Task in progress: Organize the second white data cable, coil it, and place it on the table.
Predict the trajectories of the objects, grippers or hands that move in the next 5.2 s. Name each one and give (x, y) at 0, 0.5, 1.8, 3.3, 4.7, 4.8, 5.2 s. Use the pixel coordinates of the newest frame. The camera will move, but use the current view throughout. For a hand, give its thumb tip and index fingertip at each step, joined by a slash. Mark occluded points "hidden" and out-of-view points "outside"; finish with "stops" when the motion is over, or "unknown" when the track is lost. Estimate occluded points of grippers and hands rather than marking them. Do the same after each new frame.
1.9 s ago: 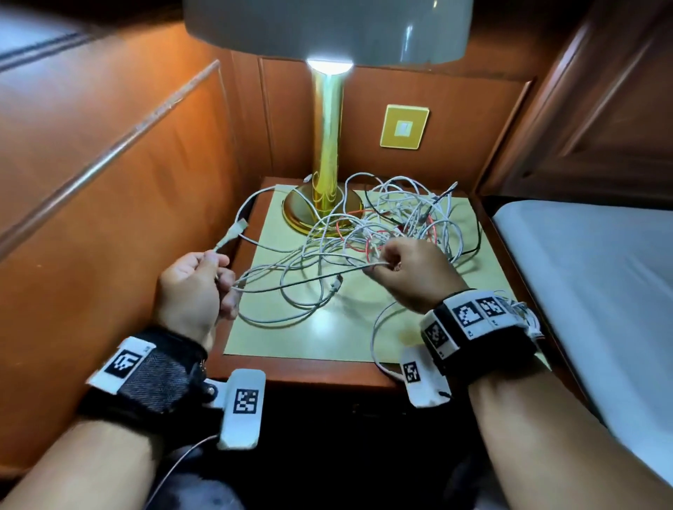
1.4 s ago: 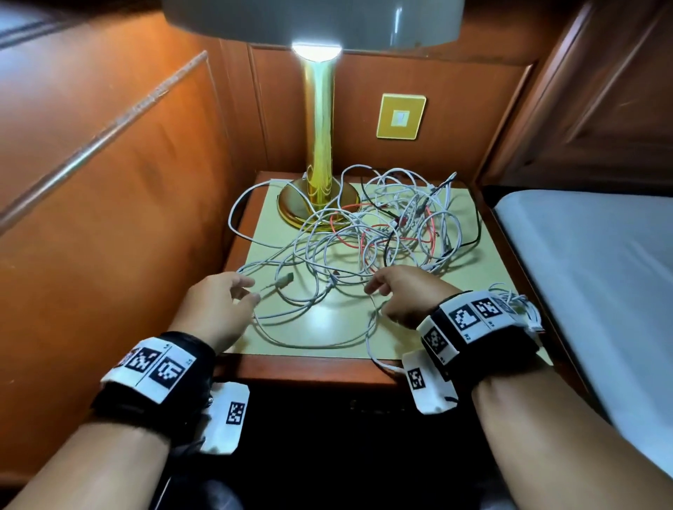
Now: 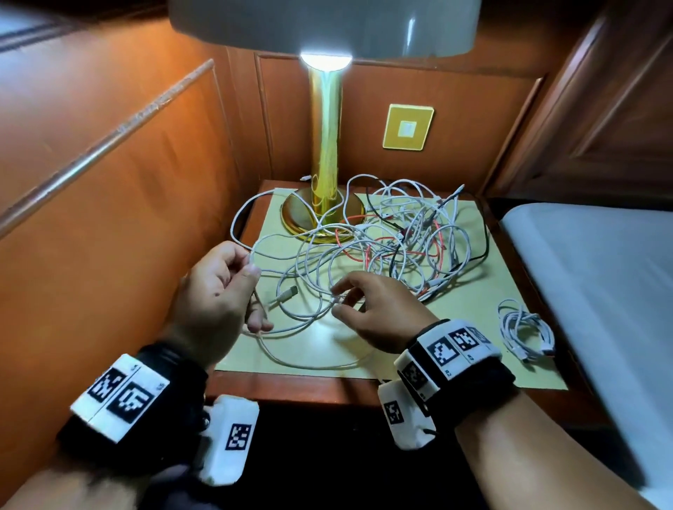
off-white data cable: (276, 358) (289, 319) (454, 209) (458, 406) (510, 490) (521, 478) outside
left hand: (256, 264)/(253, 278) (269, 271)/(272, 283) (158, 232)/(192, 252) (396, 416)/(370, 462) outside outside outside/(457, 501)
right hand: (330, 305)/(331, 290) (334, 316)/(313, 257) outside/(648, 350) (551, 420)/(538, 455) (527, 484)/(489, 443) (527, 496)/(495, 461) outside

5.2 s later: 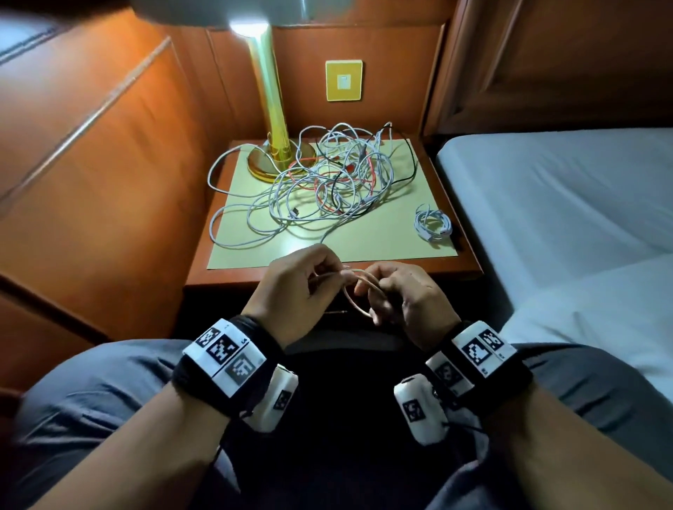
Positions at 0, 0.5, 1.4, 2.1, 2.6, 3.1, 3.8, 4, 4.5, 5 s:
off-white data cable: (363, 289) (355, 279) (376, 207) (353, 196) (317, 223) (286, 210) (281, 204) (283, 201) (287, 206) (287, 206)
left hand: (350, 273)/(338, 275) (338, 261)/(350, 277) (314, 235)/(319, 239) (336, 189)/(339, 188) (304, 197)/(305, 199) (272, 189)/(272, 212) (269, 187)/(264, 210) (274, 189)/(270, 208) stops
right hand: (381, 286)/(361, 297) (376, 253)/(383, 271) (410, 220)/(400, 221) (361, 203)/(358, 216) (325, 199)/(339, 218) (301, 186)/(294, 205) (296, 197)/(291, 198) (303, 188)/(291, 192) (303, 197)/(292, 205) (304, 193)/(292, 201)

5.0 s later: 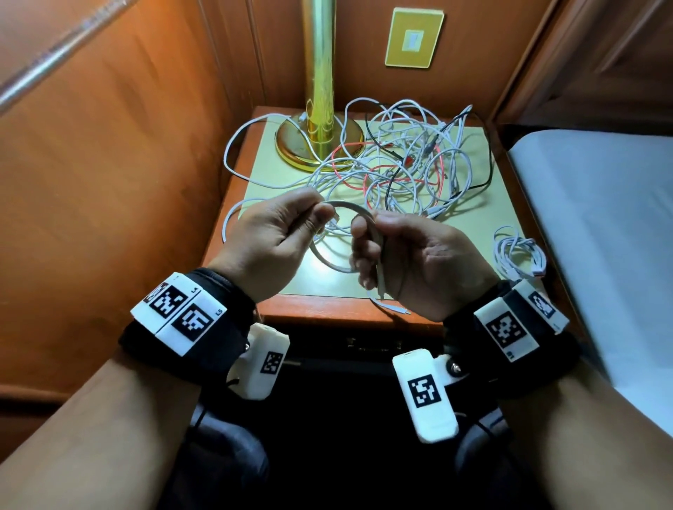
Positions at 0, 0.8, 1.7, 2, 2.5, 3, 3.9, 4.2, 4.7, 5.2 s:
off-white data cable: (344, 234) (431, 173) (363, 238) (378, 215) (385, 230) (421, 192) (366, 256) (359, 248) (353, 242) (344, 242)
left hand: (328, 206)/(316, 233) (257, 178)/(269, 171) (342, 231)/(350, 245) (334, 239)/(330, 246) (319, 207)/(331, 211) (312, 211)/(316, 211) (359, 232)/(364, 240) (353, 233)/(338, 257) (335, 213)/(335, 249) (323, 207)/(326, 244)
right hand: (372, 218)/(356, 231) (472, 173)/(476, 179) (378, 232)/(367, 253) (411, 206)/(407, 224) (413, 212)/(418, 231) (489, 169)/(480, 188) (384, 223)/(399, 248) (374, 215)/(386, 238) (373, 217)/(362, 237) (378, 224)/(351, 239)

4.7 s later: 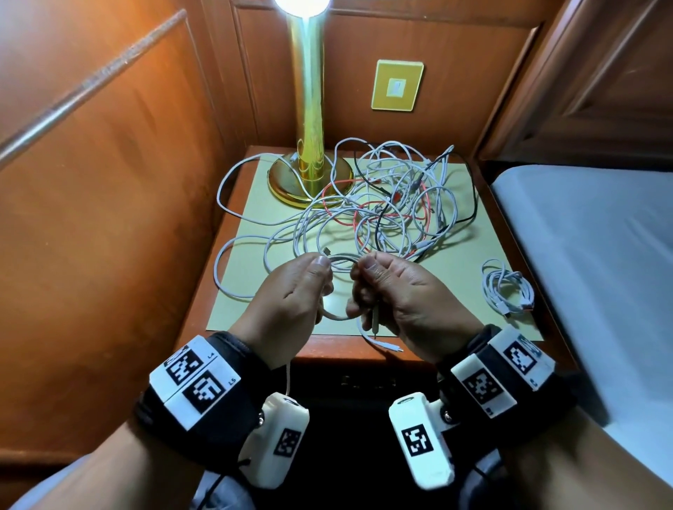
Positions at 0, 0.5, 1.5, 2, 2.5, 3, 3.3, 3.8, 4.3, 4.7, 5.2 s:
off-white data cable: (343, 284) (334, 284) (386, 238) (356, 304) (351, 315) (348, 303) (355, 290) (347, 291) (350, 284) (353, 275) (346, 274)
left hand: (325, 256)/(326, 290) (313, 251)/(316, 285) (335, 293)/(337, 291) (351, 285)/(336, 280) (331, 299)/(351, 261) (340, 280)/(330, 299) (325, 274)/(343, 275) (333, 268)/(331, 262) (334, 257)/(309, 250) (358, 287)/(343, 251) (311, 237)/(318, 239)
right hand: (362, 259)/(352, 278) (367, 266)/(341, 280) (393, 238)/(383, 256) (347, 286)/(346, 310) (354, 286)/(361, 311) (356, 278)/(355, 296) (367, 264)/(369, 285) (361, 262)/(367, 284) (360, 258)/(364, 282) (364, 250)/(368, 277) (359, 253)/(363, 277)

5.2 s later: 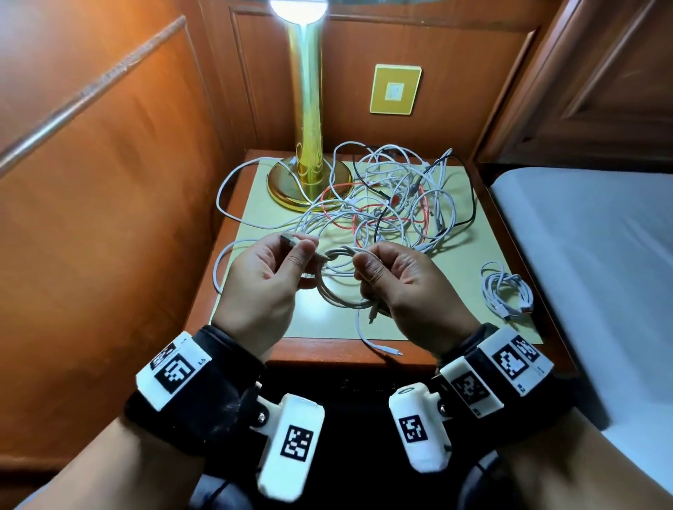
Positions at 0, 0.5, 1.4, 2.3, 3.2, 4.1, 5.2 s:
off-white data cable: (345, 278) (344, 281) (366, 277) (359, 278) (347, 277) (346, 273) (489, 318)
left hand: (310, 241)/(317, 243) (310, 238)/(308, 241) (345, 263)/(323, 298) (349, 290)/(340, 309) (328, 279)/(336, 276) (328, 255)/(334, 267) (444, 292)/(436, 297)
right hand: (358, 257)/(361, 281) (360, 257)/(362, 279) (382, 245)/(382, 272) (373, 241)/(380, 271) (366, 247)/(361, 260) (360, 265)/(355, 261) (495, 303)/(509, 302)

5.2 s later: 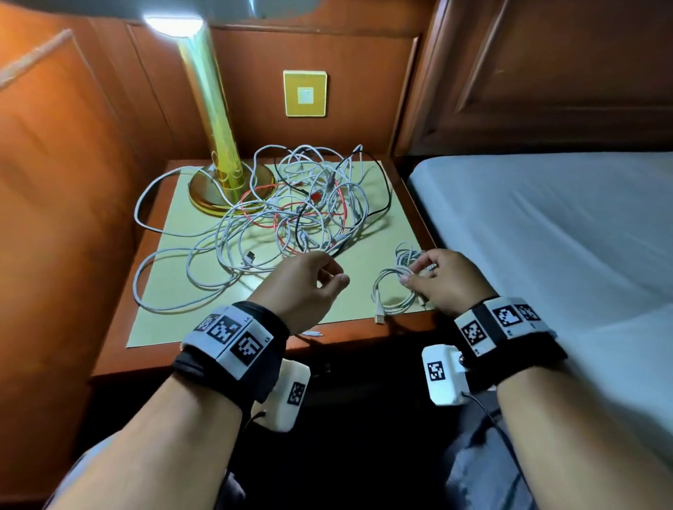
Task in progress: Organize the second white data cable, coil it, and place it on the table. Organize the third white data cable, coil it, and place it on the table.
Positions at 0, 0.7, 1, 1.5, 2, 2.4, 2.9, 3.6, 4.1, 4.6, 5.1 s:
off-white data cable: (396, 291) (374, 293) (373, 293) (370, 293) (363, 294) stops
white data cable: (179, 279) (179, 279) (179, 279) (179, 279) (179, 279) (171, 270) (223, 269) (117, 218) (136, 210) (92, 82) (128, 39)
left hand: (346, 273)/(342, 278) (348, 290)/(338, 293) (336, 292)/(326, 294) (316, 295)/(310, 297) (289, 315)/(277, 312) (232, 306)/(222, 303) (190, 285)/(188, 278) outside outside unknown
right hand: (399, 277)/(412, 275) (383, 281)/(401, 279) (391, 279)/(398, 277) (367, 275)/(379, 276) (368, 258)/(378, 261) (328, 263)/(336, 266) (252, 292)/(261, 281) (173, 298)/(203, 244) (120, 301)/(149, 229) (56, 132)/(81, 156) outside

